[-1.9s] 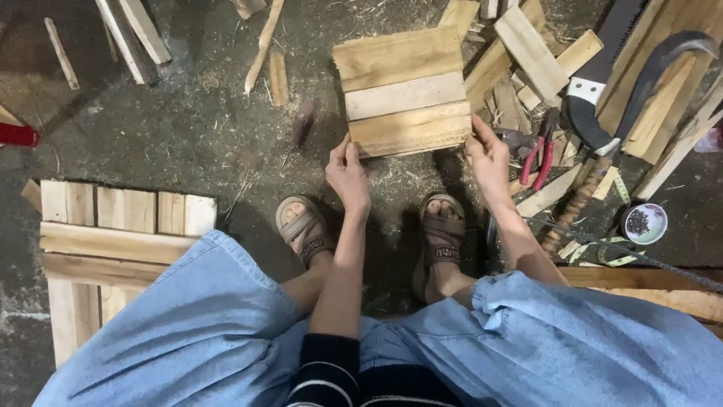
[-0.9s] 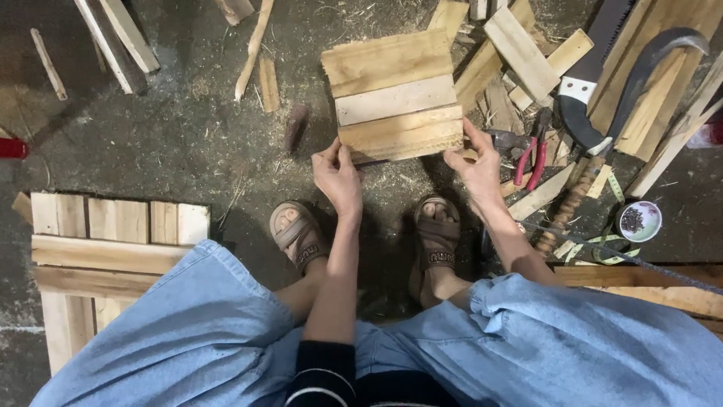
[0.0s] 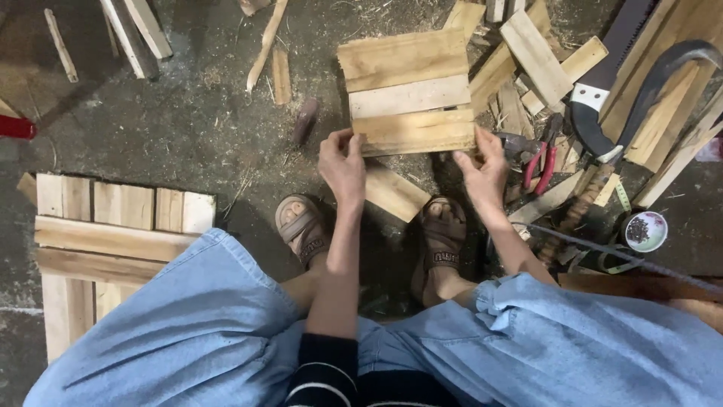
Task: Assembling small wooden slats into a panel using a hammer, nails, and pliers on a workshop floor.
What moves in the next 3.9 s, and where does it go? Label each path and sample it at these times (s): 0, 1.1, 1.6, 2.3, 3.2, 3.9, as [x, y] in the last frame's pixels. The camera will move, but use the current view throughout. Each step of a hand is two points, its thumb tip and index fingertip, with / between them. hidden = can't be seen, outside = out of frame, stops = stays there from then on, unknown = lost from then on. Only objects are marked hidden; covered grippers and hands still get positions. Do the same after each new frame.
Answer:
left hand: [358, 136]/[354, 131] [362, 142]/[354, 132] [358, 142]/[350, 133] [365, 140]/[350, 125] [355, 109]/[347, 97] [348, 97]/[340, 88]
right hand: [453, 154]/[473, 125] [459, 139]/[475, 122] [459, 142]/[474, 120] [456, 130]/[470, 106] [463, 105]/[467, 76] [531, 157]/[542, 142]

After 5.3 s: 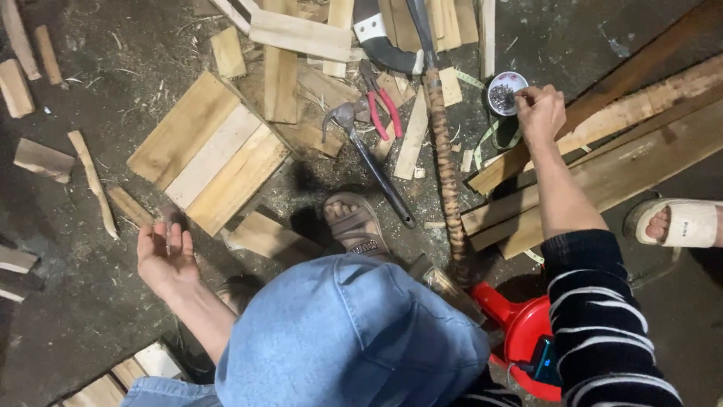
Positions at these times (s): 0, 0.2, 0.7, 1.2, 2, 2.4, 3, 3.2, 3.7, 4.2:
small metal nail: hidden hidden hidden hidden hidden [513, 88] [486, 79] [518, 91] hidden hidden
left hand: [143, 238]/[143, 227] [145, 238]/[144, 228] [152, 236]/[152, 226] [152, 237]/[154, 227] [153, 242]/[153, 232] [153, 239]/[151, 229] [204, 181]/[198, 168] [174, 192]/[171, 181] [159, 224]/[147, 217] [183, 205]/[181, 204]
right hand: [519, 99]/[519, 97] [511, 97]/[511, 93] [504, 97]/[506, 93] [510, 95]/[520, 96] [510, 104]/[511, 103] [516, 91]/[516, 90] [481, 80]/[486, 77] [523, 93]/[520, 94] [525, 92]/[527, 92] [523, 100]/[524, 100]

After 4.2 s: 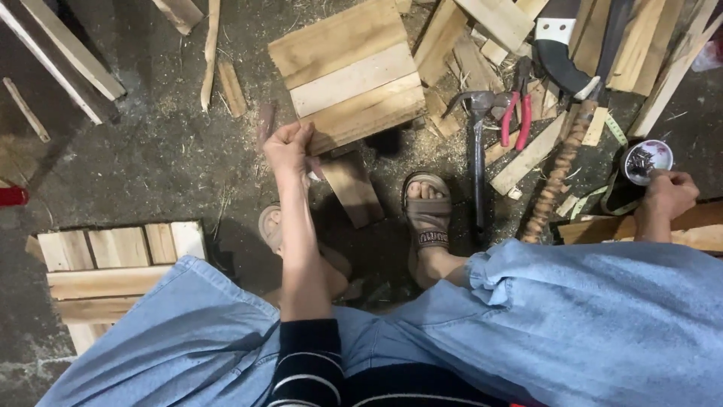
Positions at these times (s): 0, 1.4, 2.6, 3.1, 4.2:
yellowish wooden slat: [363, 113] [374, 121] [376, 118] [373, 120] [380, 124]
left hand: [308, 126]/[306, 124] [296, 134]/[294, 132] [299, 134]/[298, 133] [301, 133]/[296, 134] [302, 138]/[299, 139]
right hand: [660, 175]/[662, 176] [629, 169]/[628, 161] [614, 167]/[626, 165] [635, 167]/[643, 165] [641, 178]/[626, 171]

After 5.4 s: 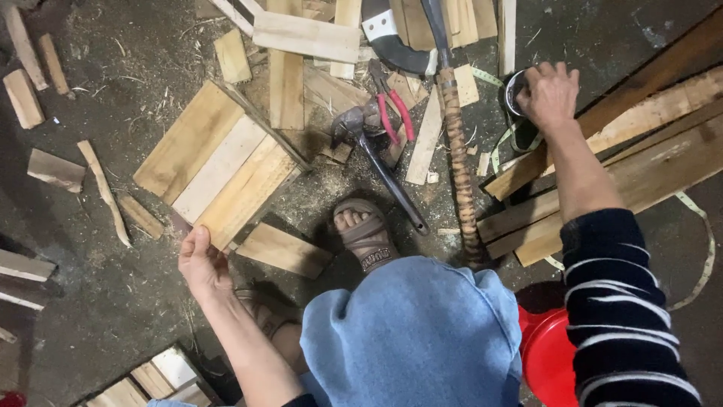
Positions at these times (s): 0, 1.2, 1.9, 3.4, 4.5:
yellowish wooden slat: [245, 192] [246, 190] [243, 173] stops
left hand: [198, 229]/[198, 229] [200, 225]/[201, 226] [199, 209]/[200, 212] [209, 221]/[202, 215] [212, 216]/[206, 211]
right hand: [526, 91]/[535, 78] [543, 75]/[543, 74] [317, 124]/[314, 124] [286, 131]/[286, 131] [194, 209]/[197, 209]

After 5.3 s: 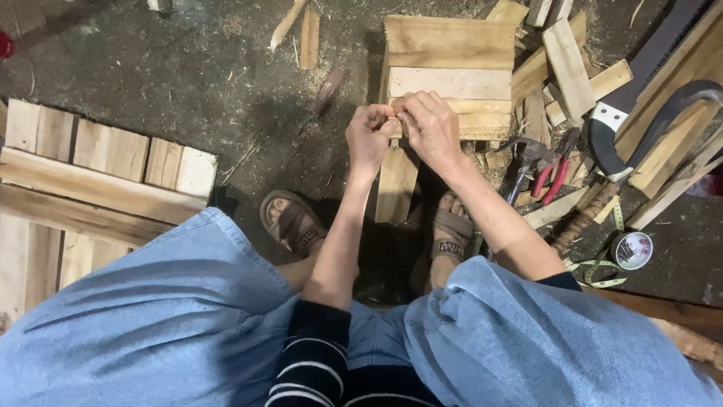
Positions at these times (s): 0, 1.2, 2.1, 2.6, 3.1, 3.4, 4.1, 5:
claw hammer: [521, 179] [521, 179] [521, 179] [521, 179] [535, 192] [563, 193] [440, 142] [444, 135]
small metal nail: [394, 112] [394, 117] [406, 121] stops
left hand: [396, 123]/[393, 114] [401, 122]/[398, 119] [411, 119]/[404, 117] [407, 119]/[404, 116] [408, 122]/[404, 121] [404, 124]/[398, 125] [402, 128]/[397, 129] [401, 129]/[402, 122]
right hand: [396, 113]/[400, 113] [403, 118]/[399, 117] [578, 198]/[586, 201] [580, 171]/[580, 182] [519, 220]/[532, 214] [523, 208]/[535, 214] [438, 157]/[447, 144] [446, 150]/[454, 142]

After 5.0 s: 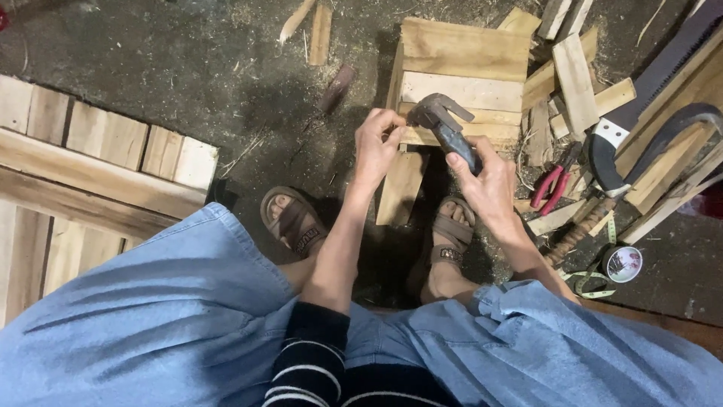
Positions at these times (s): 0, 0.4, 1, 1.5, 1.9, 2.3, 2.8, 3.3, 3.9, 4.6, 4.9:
left hand: [403, 129]/[404, 122] [402, 130]/[402, 128] [401, 129]/[403, 123] [403, 126]/[405, 123] [399, 128]/[398, 112] [399, 125]/[390, 103] [400, 122]/[402, 119] [404, 124]/[405, 118] [408, 131]/[406, 124] [393, 132]/[388, 99] [396, 133]/[392, 121]
right hand: [448, 153]/[456, 146] [444, 156]/[452, 142] [443, 163]/[453, 149] [446, 162]/[454, 150] [442, 154]/[450, 140] [442, 157]/[453, 142] [458, 155]/[463, 151] [453, 155]/[458, 151] [455, 157]/[459, 152] [454, 154]/[462, 153] [448, 145]/[456, 130]

